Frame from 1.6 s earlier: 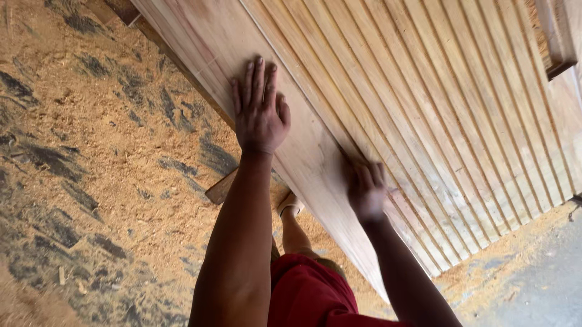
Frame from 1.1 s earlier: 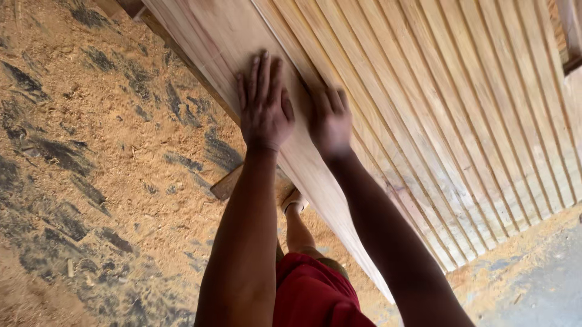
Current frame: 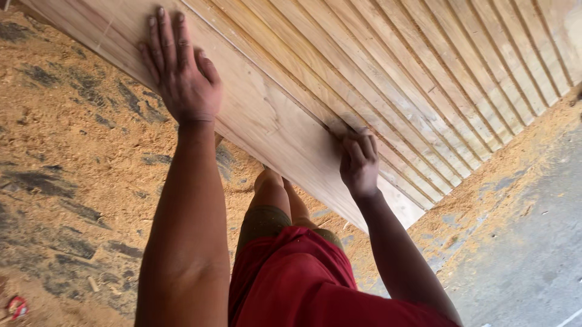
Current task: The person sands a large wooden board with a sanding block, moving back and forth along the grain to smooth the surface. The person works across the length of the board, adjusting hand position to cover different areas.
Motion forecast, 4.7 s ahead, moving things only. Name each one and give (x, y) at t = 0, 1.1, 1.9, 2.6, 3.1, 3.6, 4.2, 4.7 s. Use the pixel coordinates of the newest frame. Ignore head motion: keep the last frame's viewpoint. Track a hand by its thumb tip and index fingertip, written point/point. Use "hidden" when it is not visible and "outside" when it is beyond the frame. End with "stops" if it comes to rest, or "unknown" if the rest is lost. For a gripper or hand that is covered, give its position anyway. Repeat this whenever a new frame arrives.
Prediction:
small sanding block: (353, 136) (371, 168) (353, 139) (359, 148) (354, 145) (364, 159) (330, 114) (340, 128)
left hand: (198, 47)/(176, 7) (288, 119)/(252, 100) (298, 126)/(267, 108) (296, 122)/(263, 104) (297, 126)/(265, 109) (298, 125)/(265, 107) (299, 128)/(266, 111) (296, 124)/(263, 108)
right hand: (350, 148)/(348, 148) (361, 160)/(360, 156) (349, 147)/(349, 146) (355, 150)/(352, 150) (348, 145)/(345, 143) (361, 159)/(359, 160) (336, 128)/(333, 128) (343, 138)/(340, 139)

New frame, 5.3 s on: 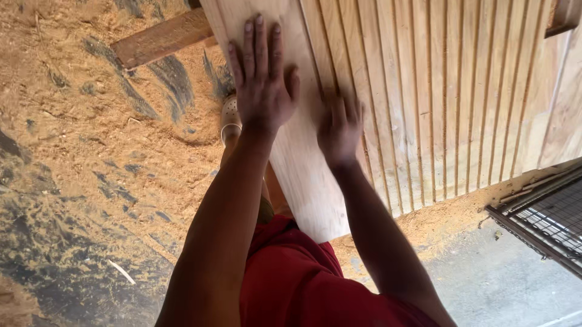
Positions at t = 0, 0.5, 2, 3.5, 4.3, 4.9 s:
small sanding block: (336, 102) (334, 113) (346, 144) (365, 117) (363, 123) (348, 84)
left hand: (295, 70)/(274, 26) (294, 70)/(273, 27) (298, 69)/(280, 25) (298, 65)/(277, 21) (295, 61)/(273, 16) (285, 56)/(270, 7)
right hand: (330, 114)/(330, 110) (330, 134)/(331, 129) (333, 152)/(339, 151) (351, 130)/(357, 131) (361, 105)/(363, 109) (344, 87)/(341, 88)

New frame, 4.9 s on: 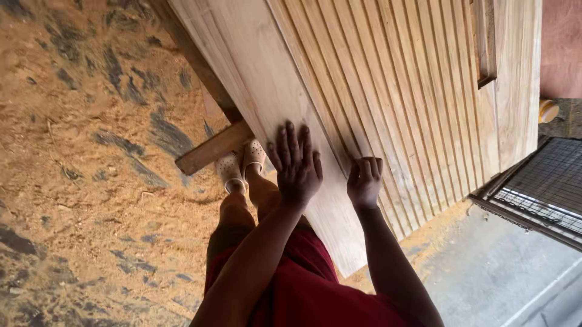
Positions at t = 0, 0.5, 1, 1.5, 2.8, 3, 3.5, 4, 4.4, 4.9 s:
small sanding block: (361, 163) (332, 108) (323, 87) (334, 96) (357, 132) (340, 108) (333, 100) (329, 79) (341, 112) (337, 109)
left hand: (317, 157)/(304, 131) (264, 48)/(237, 17) (270, 45)/(244, 11) stops
right hand: (358, 165)/(356, 167) (328, 116)/(329, 116) (319, 101)/(321, 103) (333, 112)/(331, 110) (347, 129)/(348, 126) (339, 119)/(337, 112) (331, 111)/(331, 106) (325, 96)/(324, 91) (338, 120)/(337, 116) (332, 112)/(332, 110)

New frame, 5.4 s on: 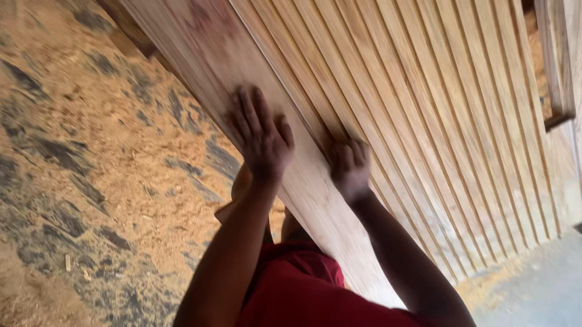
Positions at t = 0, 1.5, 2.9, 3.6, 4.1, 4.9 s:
small sanding block: (341, 145) outside (399, 204) (352, 132) outside outside
left hand: (280, 114)/(254, 89) outside (255, 24)/outside (247, 20)/outside outside outside
right hand: (336, 149)/(336, 150) outside (388, 191)/(385, 192) (338, 125)/(338, 125) outside outside

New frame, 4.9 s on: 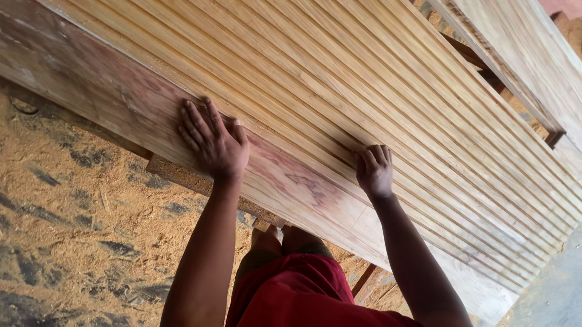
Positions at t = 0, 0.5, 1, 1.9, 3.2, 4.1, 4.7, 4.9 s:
small sanding block: (366, 152) (289, 97) (305, 117) (372, 131) (441, 187) (395, 188) (391, 183) (390, 183)
left hand: (235, 118)/(203, 97) (235, 115)/(204, 93) (234, 114)/(202, 93) (239, 116)/(208, 95) (288, 122)/(263, 96) (337, 220)/(331, 189) (314, 227)/(307, 197) (313, 227)/(305, 197)
right hand: (359, 155)/(359, 154) (286, 115)/(290, 107) (295, 122)/(300, 113) (363, 134)/(367, 135) (438, 182)/(439, 189) (393, 189)/(393, 186) (391, 183)/(391, 181) (390, 184)/(390, 182)

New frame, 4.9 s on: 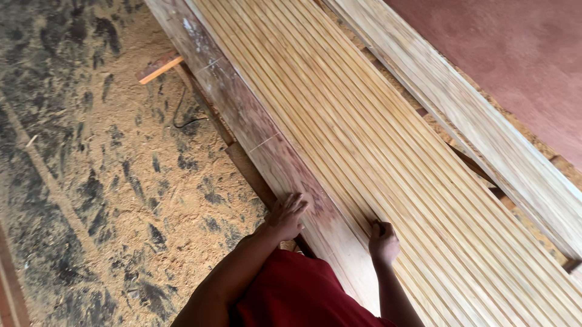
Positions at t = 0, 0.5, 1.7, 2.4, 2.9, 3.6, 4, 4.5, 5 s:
small sanding block: (377, 225) (378, 225) (359, 98) (360, 46) (388, 81) (377, 109) (364, 98) (369, 98) (432, 123)
left hand: (303, 226)/(306, 202) (301, 226)/(305, 202) (313, 71)/(302, 53) (315, 65)/(304, 49) (312, 66)/(304, 50) (312, 66)/(304, 53) stops
right hand: (377, 225)/(378, 226) (376, 225)/(379, 225) (356, 95)/(358, 99) (356, 47)/(356, 47) (383, 78)/(384, 80) (375, 109)/(375, 107) (363, 99)/(362, 97) (362, 102)/(364, 98) (431, 123)/(429, 121)

